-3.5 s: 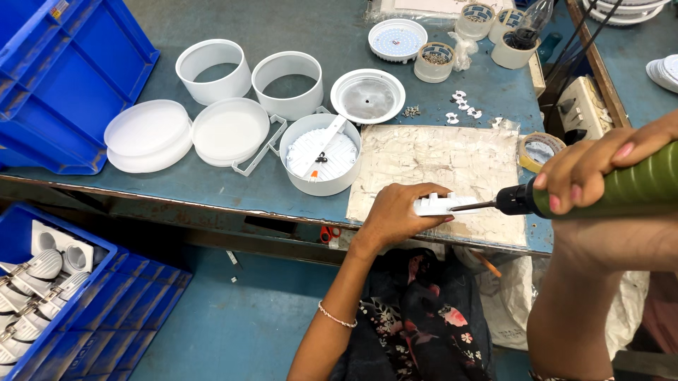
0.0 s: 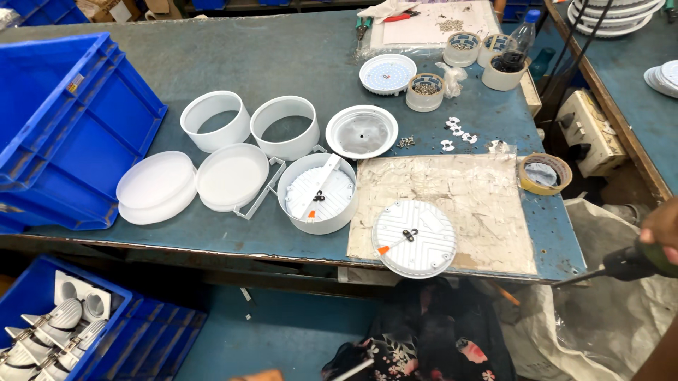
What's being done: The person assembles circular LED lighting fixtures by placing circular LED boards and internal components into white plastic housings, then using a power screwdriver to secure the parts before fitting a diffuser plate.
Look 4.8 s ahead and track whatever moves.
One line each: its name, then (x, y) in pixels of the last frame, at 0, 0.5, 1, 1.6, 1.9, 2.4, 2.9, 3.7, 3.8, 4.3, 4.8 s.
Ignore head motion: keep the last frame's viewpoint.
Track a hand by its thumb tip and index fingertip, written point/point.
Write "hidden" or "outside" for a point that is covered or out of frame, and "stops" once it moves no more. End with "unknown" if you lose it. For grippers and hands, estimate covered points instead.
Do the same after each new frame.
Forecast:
green electric screwdriver: hidden outside outside outside outside outside (677, 245) outside outside outside outside
red-handled scissors: hidden (398, 46) (403, 54) (407, 58) (404, 60) (404, 60) hidden hidden hidden hidden hidden

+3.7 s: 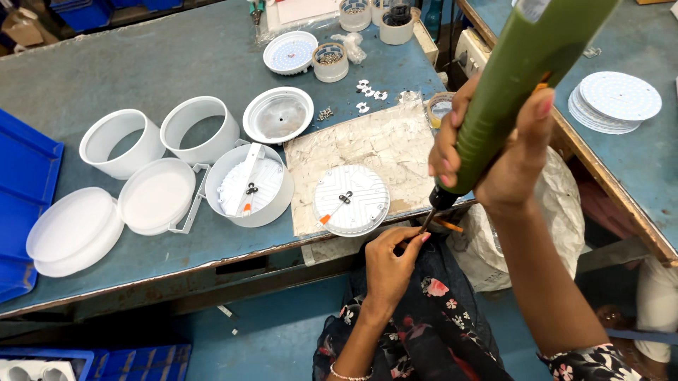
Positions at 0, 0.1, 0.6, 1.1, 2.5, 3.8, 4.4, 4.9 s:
green electric screwdriver: (509, 85) (507, 83) (515, 89) (494, 116) (531, 97) (423, 88) (416, 85) (408, 68)
round white LED module with orange connector: (352, 200) (352, 200) (352, 200) (352, 200) (345, 182) (359, 195) stops
left hand: (423, 236)/(421, 228) (426, 236)/(423, 228) (425, 239)/(423, 235) (420, 238)/(415, 227) (353, 189)/(336, 180) (362, 202)/(348, 187) stops
right hand: (559, 103)/(463, 127) (551, 103)/(460, 123) (579, 99)/(467, 136) (564, 126)/(474, 140) (606, 108)/(488, 136) (485, 113)/(417, 87) (475, 104)/(406, 95) (473, 98)/(385, 99)

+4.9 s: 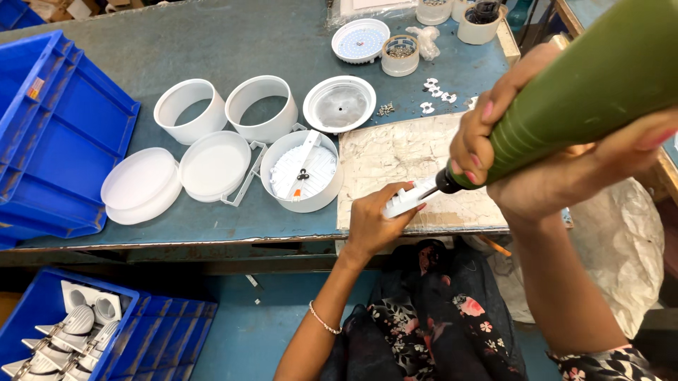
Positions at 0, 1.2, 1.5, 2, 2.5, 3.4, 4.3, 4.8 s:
green electric screwdriver: (577, 95) outside stops
round white LED module with orange connector: (411, 198) (391, 214) (387, 206) (407, 210) (410, 225) (427, 214) (420, 217) (419, 218)
left hand: (424, 205)/(411, 185) (372, 200)/(367, 188) (372, 204)/(360, 187) (383, 225)/(372, 189) (413, 233)/(412, 191) (422, 222)/(421, 200) (420, 231)/(416, 208) (415, 231)/(416, 208)
right hand: (676, 147)/(498, 114) (594, 119)/(656, 95) (441, 228)/(429, 207) (440, 225)/(426, 199) (433, 235)/(418, 212) (441, 227)/(432, 198) (387, 108)/(387, 106) (388, 103)/(388, 102)

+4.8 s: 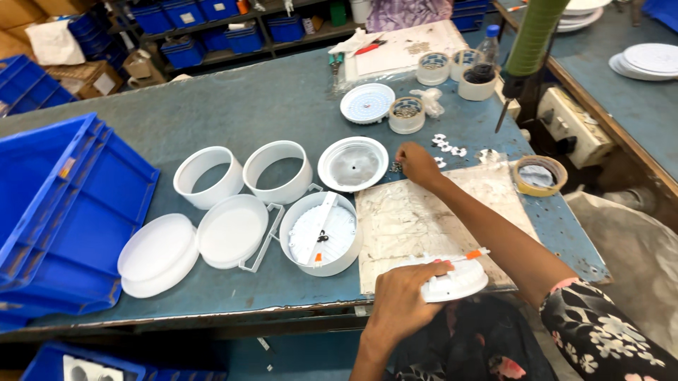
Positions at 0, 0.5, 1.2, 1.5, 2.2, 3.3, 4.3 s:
green electric screwdriver: (530, 42) (530, 42) (530, 42) (530, 42) (530, 42) (636, 80) (643, 252)
round white LED module with orange connector: (453, 279) (455, 278) (444, 274) (446, 272) (435, 271) (449, 264) (455, 258)
small metal screw: hidden (443, 218) hidden hidden hidden (441, 271) (456, 262)
left hand: (451, 293)/(449, 268) (455, 292)/(451, 268) (457, 282)/(453, 258) (467, 282)/(455, 260) (461, 282)/(446, 263) (461, 282)/(444, 257) (465, 276)/(444, 252)
right hand: (401, 157)/(400, 156) (447, 219)/(449, 217) (464, 277)/(456, 278) (464, 274)/(461, 277) (452, 277)/(451, 273) (635, 53)/(656, 32) outside/(655, 193)

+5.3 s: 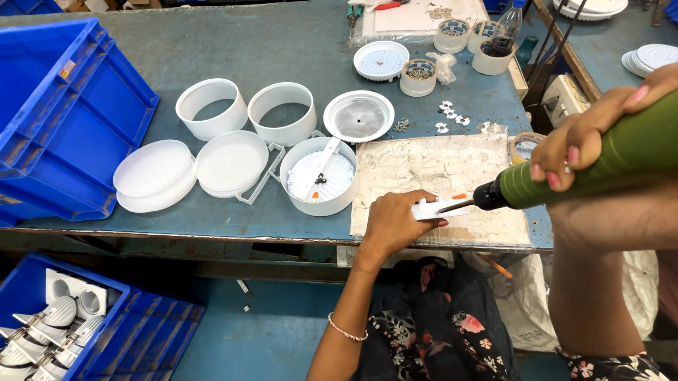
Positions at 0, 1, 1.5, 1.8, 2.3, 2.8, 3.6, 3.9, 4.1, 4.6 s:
green electric screwdriver: (599, 157) (560, 114) (610, 160) hidden hidden hidden (595, 168) stops
round white LED module with orange connector: (441, 208) (442, 210) (439, 204) (420, 198) (395, 206) (272, 169) (318, 154) (318, 152) (356, 146) (459, 169)
left hand: (448, 225)/(434, 205) (452, 226)/(436, 204) (446, 220)/(431, 198) (417, 209)/(403, 193) (344, 213)/(357, 198) (233, 196)/(245, 179) (288, 145)/(280, 144) (282, 144)/(288, 147) (318, 142)/(315, 141) (404, 138)/(382, 126)
right hand: outside/(617, 130) (657, 145)/(546, 124) (677, 102)/(595, 83) unknown

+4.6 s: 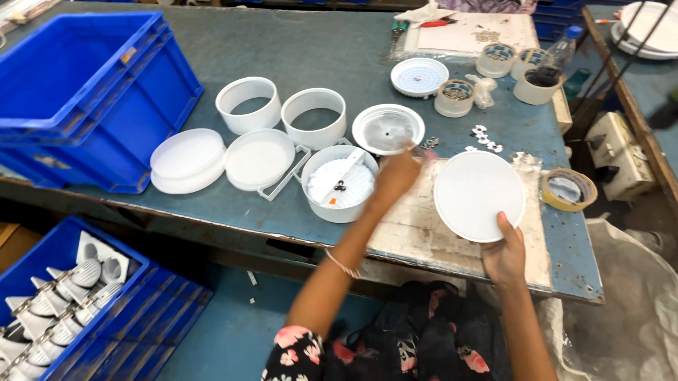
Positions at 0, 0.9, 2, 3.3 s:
round white LED module with orange connector: (479, 196) (459, 205) (465, 208) (393, 119)
translucent white diffuser plate: (260, 159) (260, 159) (255, 145) (242, 139)
left hand: (426, 157)/(406, 143) (236, 167)/(228, 161) (268, 168)/(231, 180) (267, 168)/(236, 169)
right hand: (504, 215)/(490, 201) (487, 211)/(483, 198) (492, 211)/(488, 203) (405, 117)/(412, 123)

